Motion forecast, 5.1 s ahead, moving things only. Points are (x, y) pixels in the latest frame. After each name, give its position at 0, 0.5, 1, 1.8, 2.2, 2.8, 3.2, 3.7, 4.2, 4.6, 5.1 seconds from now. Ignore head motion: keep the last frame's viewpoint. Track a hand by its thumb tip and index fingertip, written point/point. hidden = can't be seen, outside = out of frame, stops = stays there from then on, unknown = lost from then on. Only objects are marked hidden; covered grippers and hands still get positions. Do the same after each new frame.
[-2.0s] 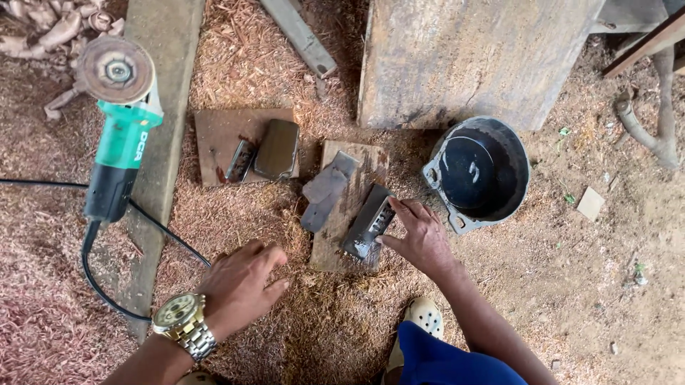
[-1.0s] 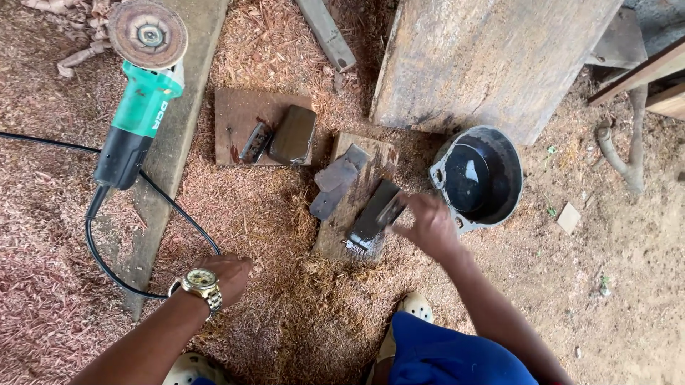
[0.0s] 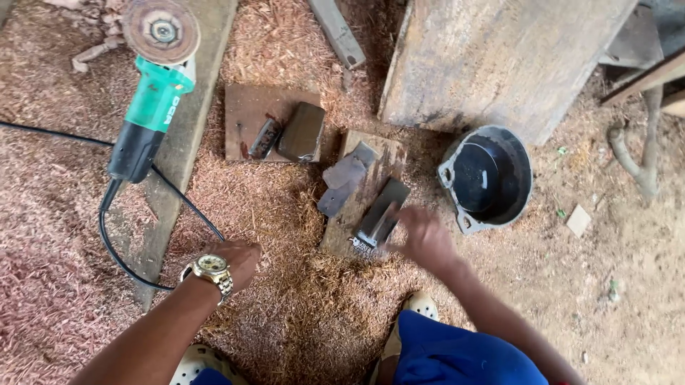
planer blade in metal holder: (384, 226) (370, 253) (382, 236) (371, 255) (369, 258) (406, 201) (405, 205) (373, 244) (375, 250) (376, 246) (403, 202)
left hand: (241, 260)/(246, 258) (241, 263)/(247, 256) (242, 265)/(249, 261) (252, 262)/(252, 260) (252, 261)/(252, 262) (258, 268)/(257, 261) (265, 269)/(257, 264) (269, 270)/(259, 262) (270, 259)/(287, 221) (270, 258)/(284, 229) (267, 262)/(280, 235)
right hand: (382, 249)/(394, 203) (368, 277)/(375, 236) (383, 256)/(386, 214) (374, 278)/(375, 235) (371, 272)/(377, 227) (399, 218)/(416, 184) (400, 222)/(415, 189) (379, 263)/(388, 220) (373, 276)/(376, 233) (374, 272)/(378, 230) (397, 229)/(410, 190)

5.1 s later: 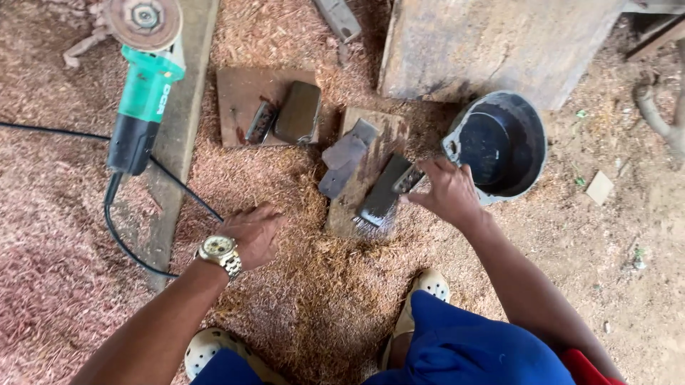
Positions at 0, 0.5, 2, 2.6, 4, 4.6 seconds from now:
planer blade in metal holder: (408, 180) (401, 196) (407, 179) (376, 244) (406, 181) (374, 239)
left hand: (272, 246)/(284, 219) (283, 243)/(290, 229) (307, 246)/(306, 226) (301, 238)/(297, 221) (267, 261)/(278, 254) (266, 260)/(280, 252)
right hand: (402, 208)/(414, 168) (399, 217)/(409, 181) (400, 209)/(412, 169) (375, 273)/(379, 226) (400, 203)/(416, 161) (376, 264)/(379, 218)

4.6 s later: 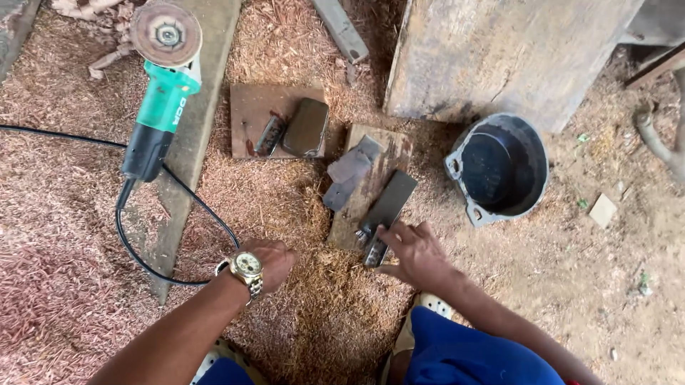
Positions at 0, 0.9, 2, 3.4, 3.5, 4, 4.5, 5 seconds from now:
planer blade in metal holder: (376, 249) (397, 213) (377, 246) (393, 209) (374, 248) (400, 216) (409, 195) (380, 233)
right hand: (377, 274)/(381, 228) (397, 235)/(407, 191) (378, 271)/(382, 226) (387, 234)/(404, 194) (380, 262)/(388, 216) (393, 237)/(401, 197) (403, 214)/(421, 178) (382, 249)/(395, 208)

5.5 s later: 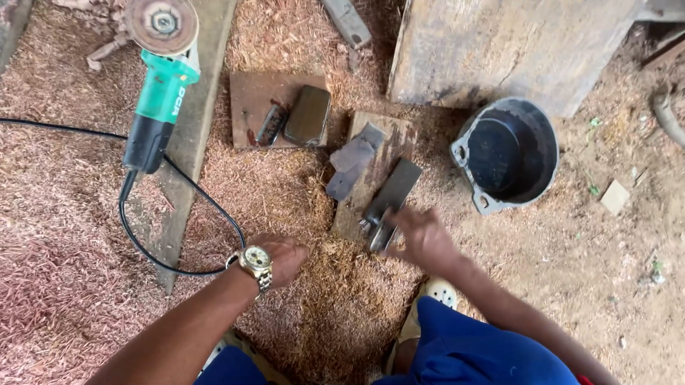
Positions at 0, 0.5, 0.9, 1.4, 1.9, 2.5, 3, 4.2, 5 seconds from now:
planer blade in metal holder: (381, 233) (408, 187) (412, 183) (401, 205) (379, 245) (407, 190) (387, 226) (378, 239) (377, 242)
left hand: (278, 262)/(289, 259) (276, 264)/(288, 261) (279, 265)/(288, 263) (284, 266)/(288, 265) (281, 265)/(289, 263) (282, 264)/(298, 256) (289, 265)/(296, 263) (289, 270)/(305, 265) (291, 267)/(303, 263)
right hand: (382, 262)/(389, 216) (403, 218)/(417, 179) (408, 211)/(420, 174) (397, 225)/(410, 183) (386, 262)/(388, 218) (404, 215)/(419, 175) (392, 247)/(400, 202) (385, 249)/(390, 206) (384, 252)/(389, 210)

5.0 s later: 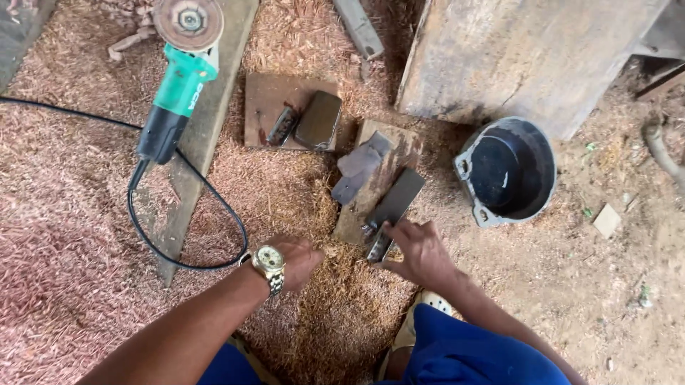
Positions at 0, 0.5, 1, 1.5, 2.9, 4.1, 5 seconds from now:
planer blade in metal holder: (379, 245) (406, 209) (416, 194) (389, 230) (379, 254) (401, 146) outside
left hand: (293, 264)/(305, 261) (294, 268)/(309, 263) (296, 268)/(306, 265) (297, 264)/(307, 263) (316, 259)/(311, 262) (398, 156)/(388, 146) outside
right hand: (385, 255)/(393, 214) (406, 231)/(418, 192) (411, 213)/(430, 181) (389, 255)/(396, 208) (377, 283)/(386, 237) (402, 206)/(439, 112) (367, 107)/outside

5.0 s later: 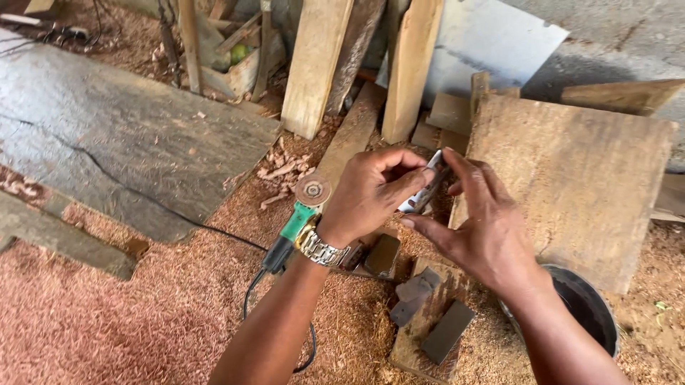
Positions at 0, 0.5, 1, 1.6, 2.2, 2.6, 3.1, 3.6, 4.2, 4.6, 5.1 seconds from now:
planer blade in metal holder: (425, 183) (436, 182) (444, 182) (436, 195) (431, 196) (428, 198) (438, 184) (443, 183) (458, 176) (552, 192) (542, 315)
left hand: (426, 177)/(424, 174) (433, 178)/(437, 167) (426, 177)/(442, 153) (424, 186)/(447, 145) (423, 183)/(443, 145) (422, 183)/(443, 145) (427, 188)/(439, 161) (430, 188)/(445, 159) (430, 192)/(434, 184) (439, 192)/(438, 185) (369, 306)/(382, 288)
right hand: (409, 228)/(453, 152) (423, 226)/(469, 146) (425, 232)/(475, 150) (417, 240)/(467, 159) (415, 240)/(463, 160) (413, 240)/(457, 162) (417, 228)/(467, 155) (424, 220)/(474, 153) (438, 209)/(494, 148) (531, 219)/(581, 178) (529, 323)/(558, 310)

